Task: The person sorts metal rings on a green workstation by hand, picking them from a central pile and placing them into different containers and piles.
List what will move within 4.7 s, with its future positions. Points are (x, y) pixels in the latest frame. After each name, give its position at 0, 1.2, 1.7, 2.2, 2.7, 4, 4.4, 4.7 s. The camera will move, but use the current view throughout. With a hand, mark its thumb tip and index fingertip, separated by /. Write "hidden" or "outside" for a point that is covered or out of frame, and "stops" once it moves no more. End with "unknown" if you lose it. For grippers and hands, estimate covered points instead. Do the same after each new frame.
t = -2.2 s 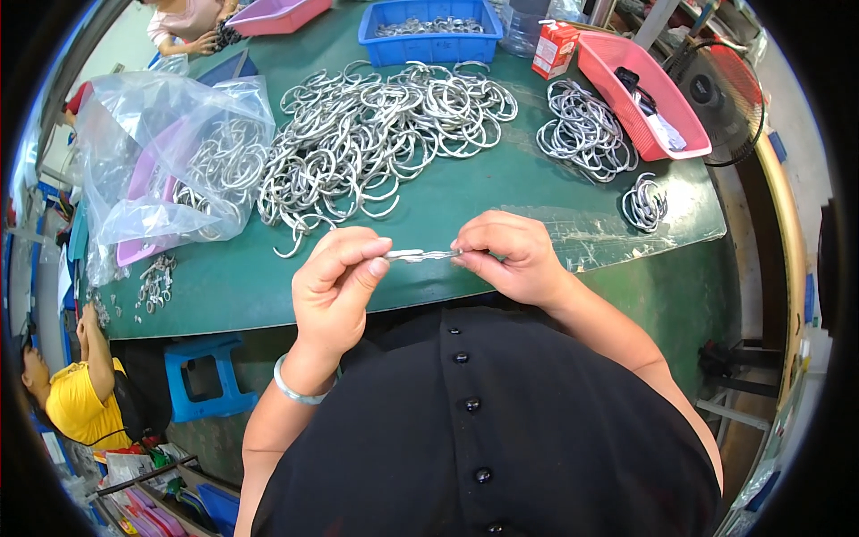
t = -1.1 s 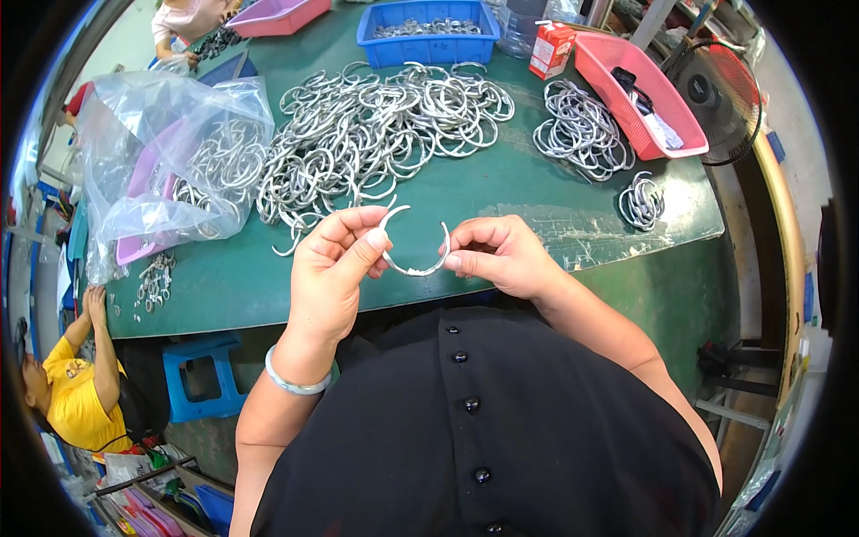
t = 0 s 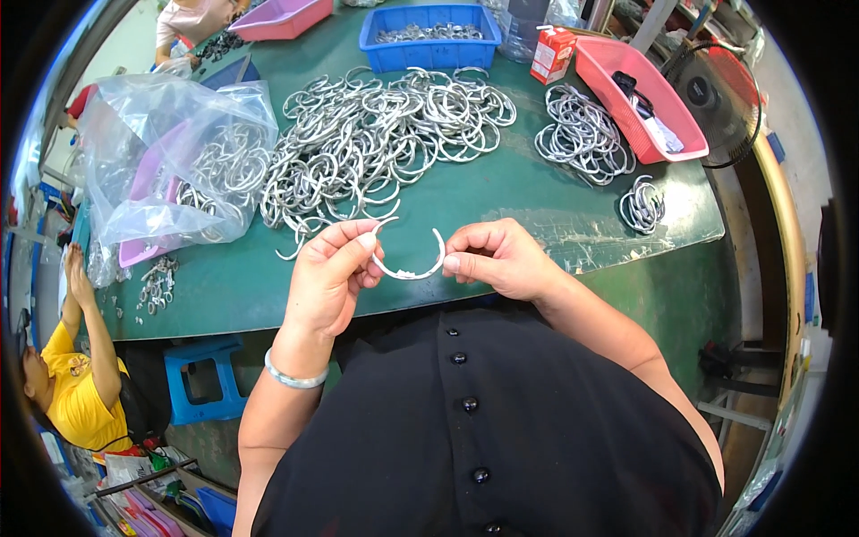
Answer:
open silver metal ring: hidden hidden hidden hidden (431, 127) (405, 247) stops
left hand: (367, 234)/(373, 225) (149, 210)/(145, 195) (248, 249)/(246, 235) (341, 267)/(340, 256) (349, 272)/(349, 260) (364, 247)/(379, 251) (359, 243)/(374, 248) (356, 238)/(371, 246)
right hand: (448, 259)/(443, 264) (445, 168)/(445, 162) (434, 117)/(436, 114) (419, 103)/(420, 110) (421, 95)/(422, 101) (447, 217)/(434, 225) (440, 231)/(431, 233) (439, 246)/(428, 236)

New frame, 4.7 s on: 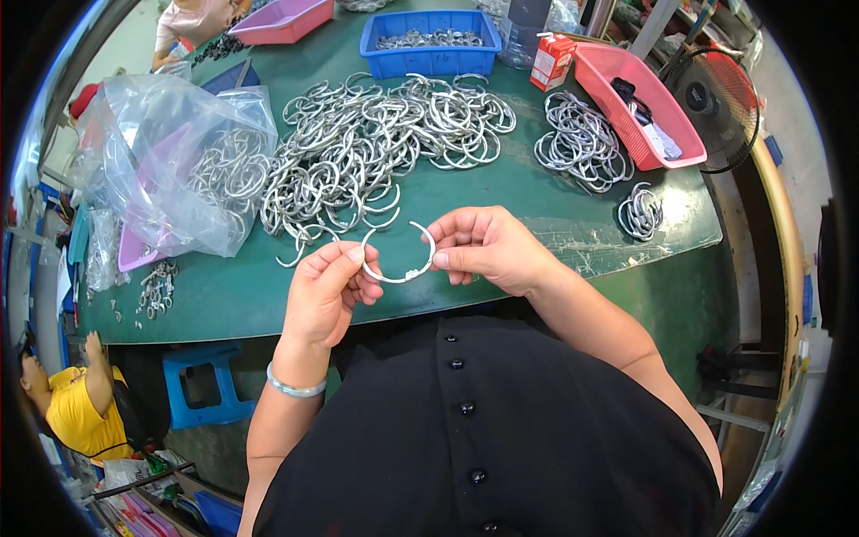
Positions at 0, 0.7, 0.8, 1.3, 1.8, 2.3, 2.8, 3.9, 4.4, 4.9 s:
open silver metal ring: (399, 256) (401, 255) (402, 255) (403, 260) (392, 274) (381, 279) (378, 276) (425, 243) (413, 258) hidden
left hand: (355, 247)/(369, 255) (358, 251)/(376, 247) (360, 253)/(377, 247) (369, 267)/(373, 245) (370, 269)/(374, 242) (372, 270)/(378, 242) (375, 269)/(377, 237) (415, 272)/(414, 245) (402, 285)/(400, 276) (93, 195)/(93, 188)
right hand: (437, 255)/(426, 244) (434, 260)/(434, 246) (433, 259)/(434, 246) (440, 267)/(441, 250) (441, 291)/(432, 277) (434, 307)/(420, 289) (428, 294)/(416, 275) (431, 253)/(423, 252) (426, 283)/(416, 276) (400, 244)/(390, 229)

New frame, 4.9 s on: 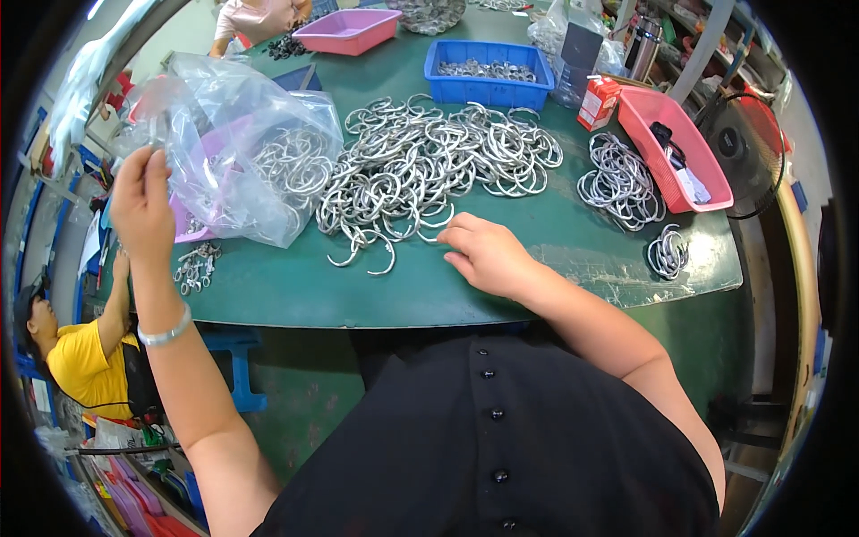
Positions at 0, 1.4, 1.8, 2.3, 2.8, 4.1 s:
open silver metal ring: hidden (468, 238) (474, 247) (469, 249) (462, 252) (445, 269)
left hand: (161, 157)/(161, 150) (450, 282)/(463, 271) (442, 255)/(450, 256) (433, 245)/(437, 245) (426, 242)/(432, 245) (428, 255)/(442, 245)
right hand: (451, 258)/(443, 244) (484, 262)/(470, 258) (483, 280)/(468, 262) (512, 250)/(496, 246) (495, 256)/(485, 253) (468, 303)/(472, 289)

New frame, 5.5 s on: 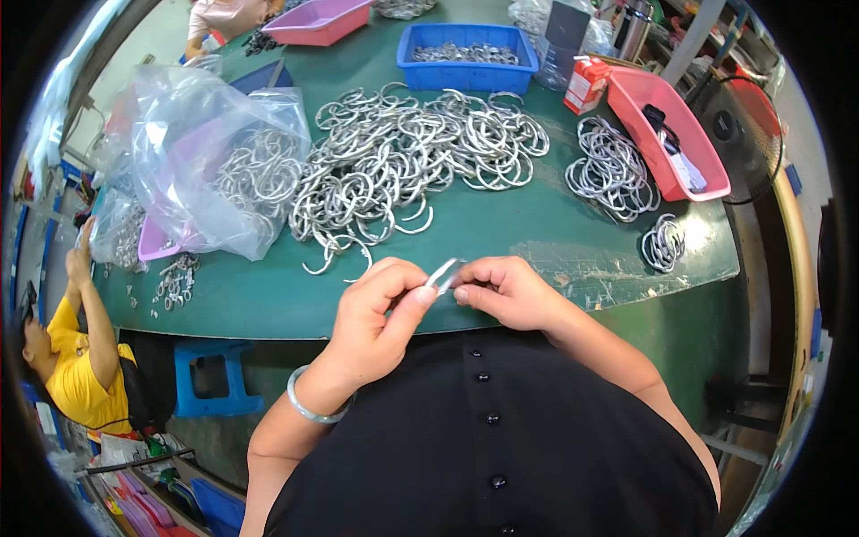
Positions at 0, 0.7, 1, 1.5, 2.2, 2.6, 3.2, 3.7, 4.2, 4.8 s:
open silver metal ring: hidden (364, 265) (378, 260) (379, 233) (382, 224) (384, 222) (408, 237) (450, 256) (478, 225) (445, 249)
clear plastic bag of metal rings: (215, 161) (215, 161) (215, 161) (215, 161) (199, 145) (204, 103) (180, 130) (206, 123) (185, 141) (185, 141)
left hand: (418, 291)/(425, 288) (144, 159)/(144, 143) (168, 203)/(166, 181) (202, 225)/(215, 185) (101, 169)/(101, 173) (86, 61)/(91, 65) (76, 169)/(77, 152) (134, 64)/(142, 48) unknown
right hand: (460, 291)/(451, 285) (378, 291)/(371, 276) (384, 275)/(389, 273) (388, 232)/(390, 230) (380, 204)/(387, 203) (387, 203)/(389, 203) (411, 214)/(416, 218) (458, 232)/(454, 235) (507, 202)/(495, 209) (489, 230)/(475, 238)

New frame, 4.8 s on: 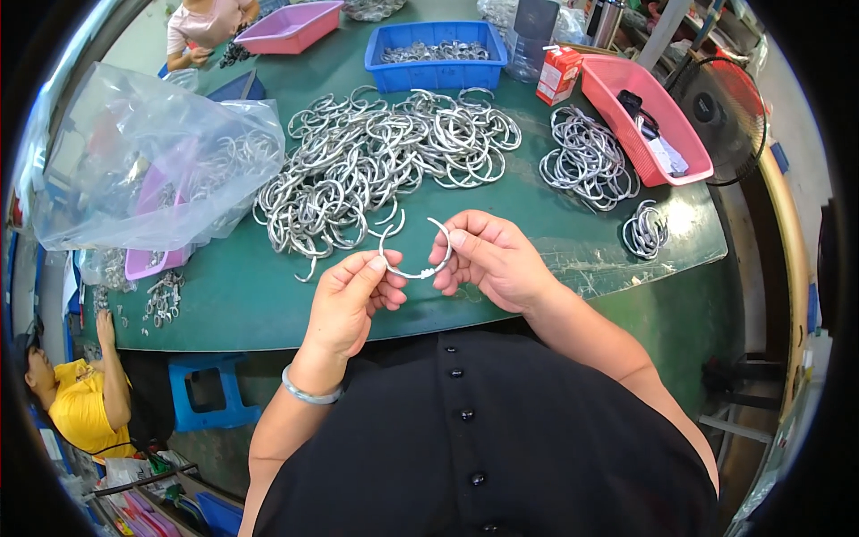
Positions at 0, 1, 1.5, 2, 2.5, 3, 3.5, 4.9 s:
open silver metal ring: (415, 252) (404, 261) (408, 268) (389, 284) (390, 275) (418, 278) (402, 278) hidden
left hand: (378, 258)/(397, 257) (362, 261)/(382, 268) (374, 276)/(384, 261) (375, 275)/(388, 261) (376, 277)/(384, 259) (384, 292)/(384, 271) (378, 306)/(373, 295) (269, 317)/(269, 307)
right hand: (457, 230)/(443, 239) (440, 256)/(433, 256) (443, 270)/(441, 260) (422, 307)/(418, 292) (433, 281)/(429, 271) (444, 269)/(439, 258) (435, 280)/(431, 268) (353, 186)/(352, 184)

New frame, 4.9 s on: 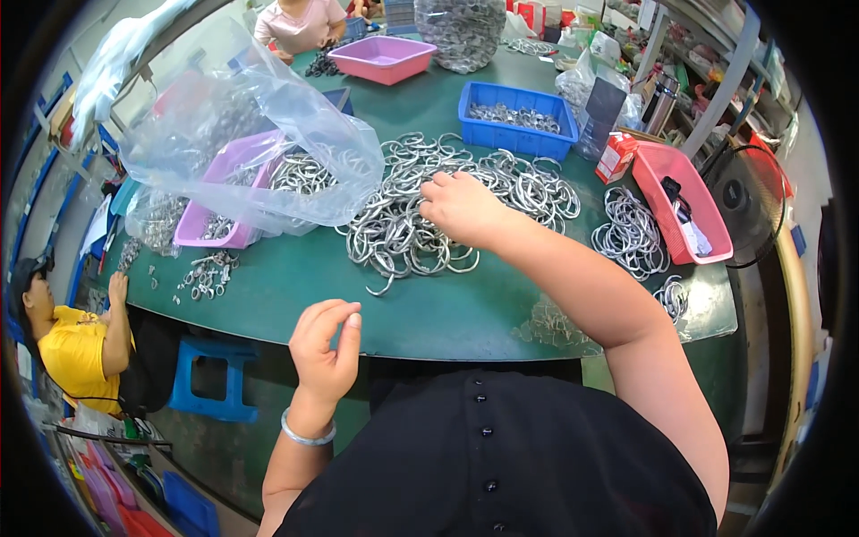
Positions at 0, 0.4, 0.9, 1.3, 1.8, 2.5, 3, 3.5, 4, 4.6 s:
open silver metal ring: hidden hidden (419, 282) (449, 291) (462, 304) (464, 307) (471, 300) (483, 306) (469, 304) (448, 313)
left hand: (350, 315)/(353, 306) (407, 321)/(410, 312) (419, 290)/(430, 274) (415, 290)/(432, 293) (422, 293)/(445, 294) (435, 300)/(455, 296) (442, 304)/(451, 292) (448, 319)/(458, 305) (437, 308)/(436, 279) (444, 310)/(450, 287)
right hand: (439, 221)/(438, 218) (438, 225)/(436, 222) (432, 296)/(425, 279) (501, 272)/(489, 263) (497, 293)/(486, 287) (491, 308)/(481, 291) (493, 307)/(494, 288) (506, 303)/(510, 295) (503, 312)/(506, 304) unknown

